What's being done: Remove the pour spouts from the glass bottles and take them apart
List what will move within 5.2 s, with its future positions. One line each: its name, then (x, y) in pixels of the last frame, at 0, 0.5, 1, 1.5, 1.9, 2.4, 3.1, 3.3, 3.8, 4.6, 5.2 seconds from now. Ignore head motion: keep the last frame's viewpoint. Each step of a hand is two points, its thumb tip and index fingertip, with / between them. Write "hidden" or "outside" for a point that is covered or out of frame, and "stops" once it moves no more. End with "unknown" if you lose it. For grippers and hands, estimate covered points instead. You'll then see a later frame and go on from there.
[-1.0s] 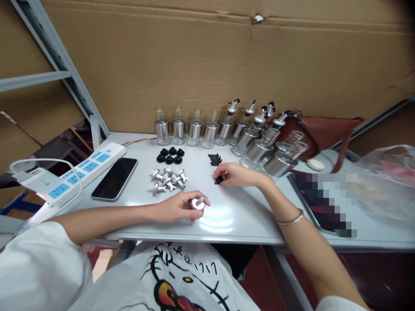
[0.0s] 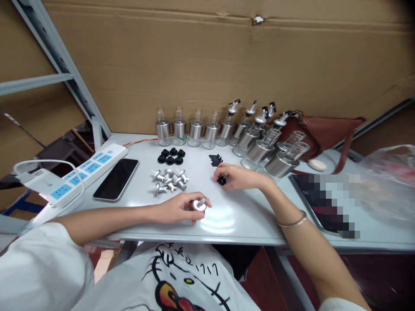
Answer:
silver pour spout: (200, 205) (200, 204) (200, 205) (200, 205) (199, 202) (201, 206) (197, 219) (199, 213) (205, 203) (203, 188) (200, 170)
black rubber stopper: hidden hidden hidden hidden hidden hidden (193, 218) (195, 212) (200, 201) (194, 186) (167, 150)
left hand: (206, 216)/(209, 210) (206, 216)/(209, 209) (206, 217)/(209, 210) (205, 216)/(209, 210) (205, 214)/(207, 207) (204, 211)/(197, 214) (202, 214)/(187, 222) (203, 206)/(191, 221) (203, 200)/(189, 209) (192, 187)/(186, 187) (170, 150)/(167, 149)
right hand: (226, 186)/(216, 183) (229, 185)/(216, 181) (228, 184)/(218, 180) (225, 186)/(216, 184) (207, 182)/(210, 179) (200, 200)/(214, 204) (199, 234)/(210, 217) (205, 225)/(215, 213) (215, 210)/(219, 205) (197, 182)/(211, 189) (205, 171)/(201, 171)

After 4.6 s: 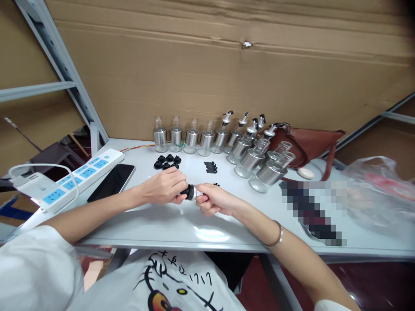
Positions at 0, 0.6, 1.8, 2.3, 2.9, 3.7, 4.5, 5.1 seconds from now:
silver pour spout: (196, 193) (193, 176) (186, 182) (177, 182) stops
black rubber stopper: (189, 192) (163, 156) (168, 158) hidden hidden hidden hidden hidden
glass bottle with steel sleeve: (220, 139) (220, 139) (220, 139) (220, 139) (220, 139) (218, 139) (205, 185) (197, 209)
silver pour spout: (226, 118) (226, 118) (226, 118) (226, 118) (226, 118) (226, 118) (217, 154) (204, 186)
black plastic spout lever: (230, 113) (230, 113) (230, 113) (230, 113) (230, 113) (228, 113) (218, 144) (208, 177)
left hand: (186, 193)/(180, 192) (166, 156)/(164, 155) (166, 159)/(166, 161) (175, 162)/(179, 159) (192, 201)/(192, 198) (196, 215)/(199, 213) (204, 236)/(191, 187) (207, 230)/(209, 194)
right hand: (191, 188)/(204, 195) (200, 177)/(195, 177) (190, 198)/(187, 192) (194, 191)/(186, 190) (213, 150)/(209, 148) (221, 121)/(229, 116) (221, 163)/(217, 149) (211, 200)/(201, 184)

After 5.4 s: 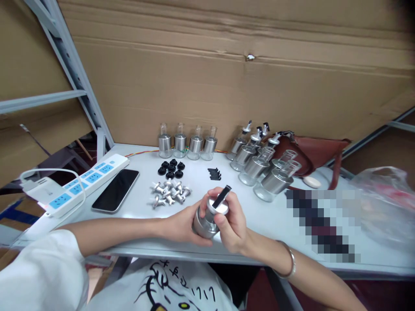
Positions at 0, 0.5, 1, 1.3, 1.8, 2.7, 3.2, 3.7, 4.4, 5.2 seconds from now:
glass bottle with steel sleeve: (206, 222) (207, 221) (209, 221) (210, 219) (209, 220) (222, 151) stops
silver pour spout: (219, 204) (219, 198) (218, 187) (225, 177) (222, 208) (228, 126) (226, 128) (225, 134) (199, 204) (199, 222)
black rubber stopper: hidden hidden (219, 197) (226, 185) hidden hidden hidden hidden hidden hidden
black plastic spout lever: (222, 196) (221, 188) (216, 176) (225, 167) (211, 195) hidden hidden (224, 127) (195, 196) (200, 213)
left hand: (212, 245)/(219, 205) (212, 246)/(219, 208) (213, 248)/(217, 215) (212, 249)/(213, 217) (213, 251)/(216, 208) (208, 232)/(214, 210) (207, 232)/(213, 215) (209, 229)/(213, 212) (205, 200)/(206, 204) (212, 236)/(199, 234)
right hand: (219, 217)/(209, 195) (222, 209)/(210, 190) (230, 182)/(210, 191) (236, 173)/(221, 181) (223, 216)/(222, 207) (222, 128)/(232, 130) (223, 131)/(229, 132) (221, 137)/(224, 136) (197, 217)/(204, 207) (198, 217)/(207, 215)

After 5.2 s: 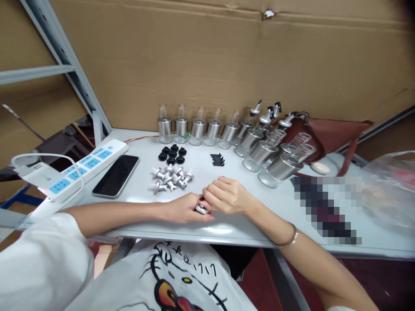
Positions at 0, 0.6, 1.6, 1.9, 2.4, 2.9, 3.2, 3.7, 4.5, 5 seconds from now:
silver pour spout: (202, 207) (204, 213) (205, 208) (202, 198) (202, 196) stops
black plastic spout lever: (203, 199) (220, 165) stops
tiny black spout cap: hidden (210, 201) (210, 199) (210, 190) (209, 186) (209, 186) (209, 184) (210, 180) (226, 164) (224, 176)
left hand: (215, 221)/(201, 219) (215, 230)/(209, 223) (214, 224)/(211, 205) (215, 214)/(205, 198) (215, 206)/(207, 199) (215, 207)/(208, 199) (214, 202)/(209, 199) stops
right hand: (200, 203)/(210, 200) (226, 164)/(224, 165) (224, 167)/(223, 160) (223, 161)/(223, 163) (211, 192)/(209, 187) (208, 189)/(212, 189) (207, 184)/(208, 189) (210, 175)/(214, 185) (226, 164)/(228, 165) (226, 178)/(224, 178)

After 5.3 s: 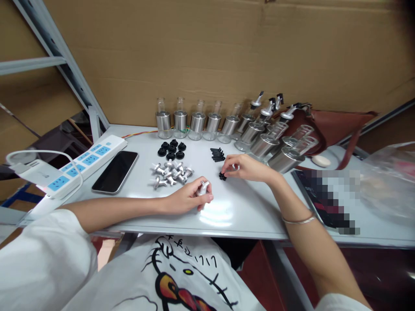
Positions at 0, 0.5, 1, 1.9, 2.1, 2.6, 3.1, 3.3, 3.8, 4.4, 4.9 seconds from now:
silver pour spout: (202, 188) (202, 188) (202, 188) (201, 199) (206, 192) (206, 176) (206, 186) (205, 196) (203, 182) (205, 177) (206, 166)
black rubber stopper: hidden hidden hidden hidden (201, 196) (199, 176) (200, 184) (198, 195) (196, 182) (198, 177) (165, 139)
left hand: (213, 196)/(208, 195) (213, 196)/(209, 195) (212, 196)/(208, 195) (213, 212)/(211, 194) (214, 205)/(206, 189) (204, 188)/(194, 176) (200, 187)/(196, 184) (201, 195)/(193, 194) (197, 179)/(184, 185) (193, 169)/(179, 177) (169, 141)/(169, 141)
right hand: (225, 174)/(223, 175) (225, 174)/(222, 175) (227, 182)/(220, 174) (197, 197)/(209, 196) (204, 186)/(220, 192) (209, 178)/(217, 190) (210, 187)/(211, 197) (208, 196)/(210, 204) (203, 186)/(210, 195) (210, 180)/(207, 175) (208, 164)/(209, 176)

